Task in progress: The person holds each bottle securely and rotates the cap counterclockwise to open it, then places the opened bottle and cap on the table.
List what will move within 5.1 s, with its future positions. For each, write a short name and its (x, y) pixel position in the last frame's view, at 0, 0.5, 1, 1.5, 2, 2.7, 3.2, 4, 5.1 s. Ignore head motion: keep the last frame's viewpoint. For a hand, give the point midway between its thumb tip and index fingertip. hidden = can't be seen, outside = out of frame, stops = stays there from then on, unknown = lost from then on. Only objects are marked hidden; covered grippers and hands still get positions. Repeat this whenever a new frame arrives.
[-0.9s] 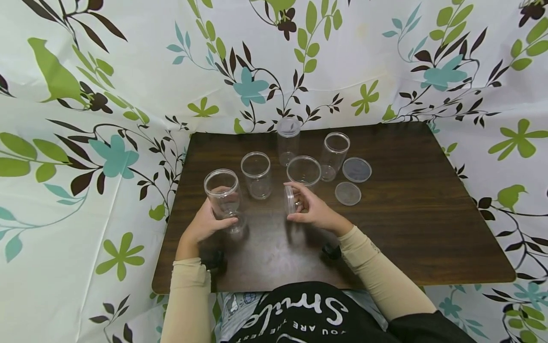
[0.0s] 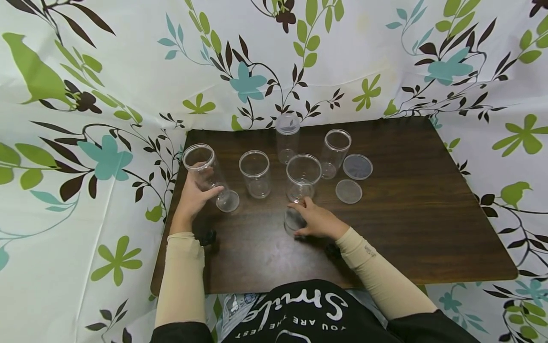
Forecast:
clear plastic jar: (206, 171) (212, 163) (217, 162) stops
medium clear plastic jar: (256, 175) (256, 175) (256, 175) (256, 175) (256, 175) (256, 175) (257, 174) (247, 164) (247, 164)
left hand: (209, 176) (213, 164) (217, 164) (218, 165) (209, 173) (244, 204) (274, 194) (276, 162) (285, 143)

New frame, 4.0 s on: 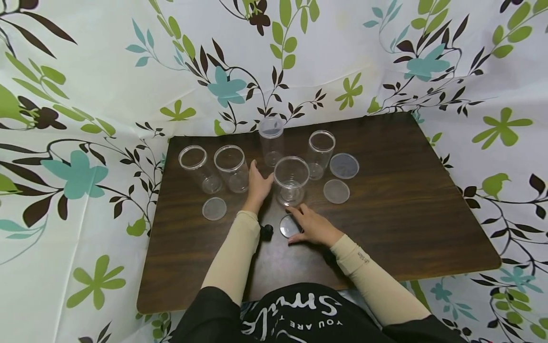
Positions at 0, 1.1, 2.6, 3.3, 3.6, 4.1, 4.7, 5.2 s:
tall clear plastic jar: (272, 142) (272, 144) (262, 178) (261, 191) (268, 198) (271, 202) (272, 203) (270, 223)
clear round screw cap: (271, 127) (270, 129) (261, 161) (267, 175) (276, 185) (279, 187) (282, 187) (277, 196)
left hand: (261, 166) (269, 146) (259, 181) (256, 197) (262, 205) (266, 213) (267, 213) (274, 227)
right hand: (286, 227) (287, 226) (284, 216) (275, 184) (277, 180) (272, 187) (274, 185) (270, 199)

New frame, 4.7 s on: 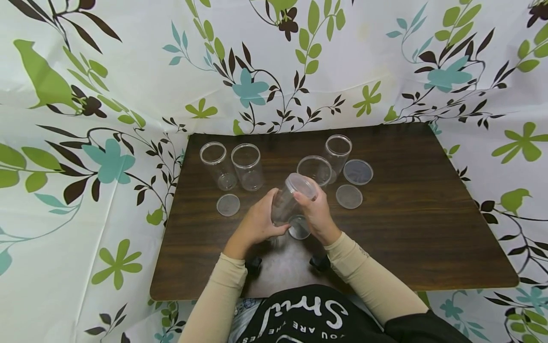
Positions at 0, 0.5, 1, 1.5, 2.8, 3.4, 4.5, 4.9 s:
tall clear plastic jar: (289, 201) (287, 220) (285, 217) (273, 203) (285, 230) (275, 210) (288, 232) (286, 228)
clear round screw cap: (301, 186) (298, 194) (294, 191) (278, 179) (293, 200) (282, 183) (297, 206) (296, 202)
left hand: (283, 211) (289, 225) (285, 220) (273, 207) (290, 233) (276, 213) (289, 236) (288, 231)
right hand: (293, 184) (289, 197) (295, 189) (295, 189) (291, 192) (298, 187) (291, 207) (297, 199)

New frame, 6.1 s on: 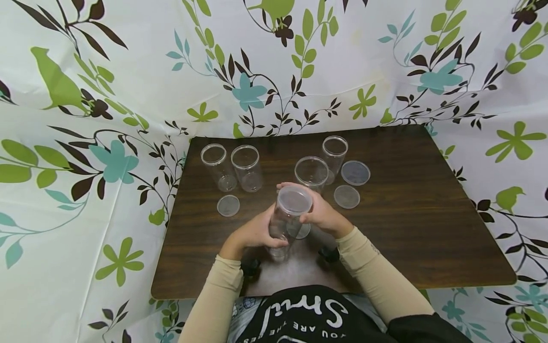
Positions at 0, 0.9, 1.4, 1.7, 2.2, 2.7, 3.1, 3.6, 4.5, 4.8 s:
tall clear plastic jar: (286, 221) (270, 213) (270, 208) (278, 212) (285, 224) (267, 208) (267, 207) (279, 223) (266, 211) (265, 209)
clear round screw cap: (295, 199) (272, 185) (276, 185) (285, 191) (293, 200) (270, 183) (271, 184) (286, 203) (269, 186) (267, 186)
left hand: (286, 224) (273, 215) (272, 212) (278, 217) (286, 226) (268, 213) (268, 211) (277, 223) (267, 214) (265, 214)
right hand: (288, 201) (297, 192) (290, 195) (287, 195) (288, 199) (289, 200) (284, 199) (278, 205) (288, 197) (285, 200)

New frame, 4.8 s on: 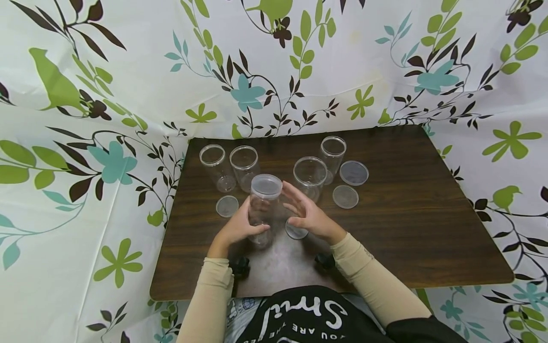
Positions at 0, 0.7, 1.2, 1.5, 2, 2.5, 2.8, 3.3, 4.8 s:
tall clear plastic jar: (264, 210) (281, 220) (273, 215) (262, 211) (268, 213) (281, 220) (281, 221) (270, 213) (269, 212)
clear round screw cap: (266, 186) (287, 200) (279, 194) (265, 187) (272, 191) (288, 201) (288, 200) (274, 190) (272, 190)
left hand: (264, 214) (279, 221) (273, 218) (263, 212) (268, 215) (280, 222) (280, 222) (270, 215) (270, 214)

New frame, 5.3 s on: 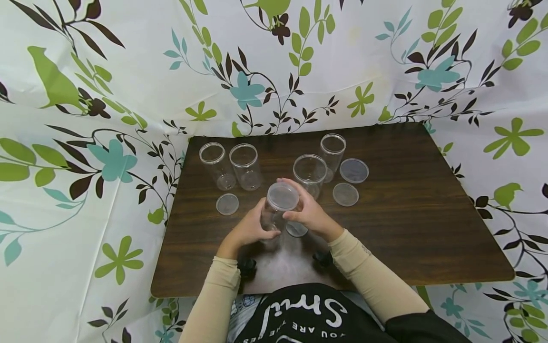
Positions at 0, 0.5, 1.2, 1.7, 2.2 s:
tall clear plastic jar: (277, 214) (279, 217) (270, 190) (276, 172) (280, 167)
clear round screw cap: (283, 196) (287, 196) (328, 191) (335, 210) (326, 216)
left hand: (275, 217) (278, 219) (270, 191) (276, 171) (279, 168)
right hand: (280, 196) (281, 194) (327, 191) (332, 209) (321, 216)

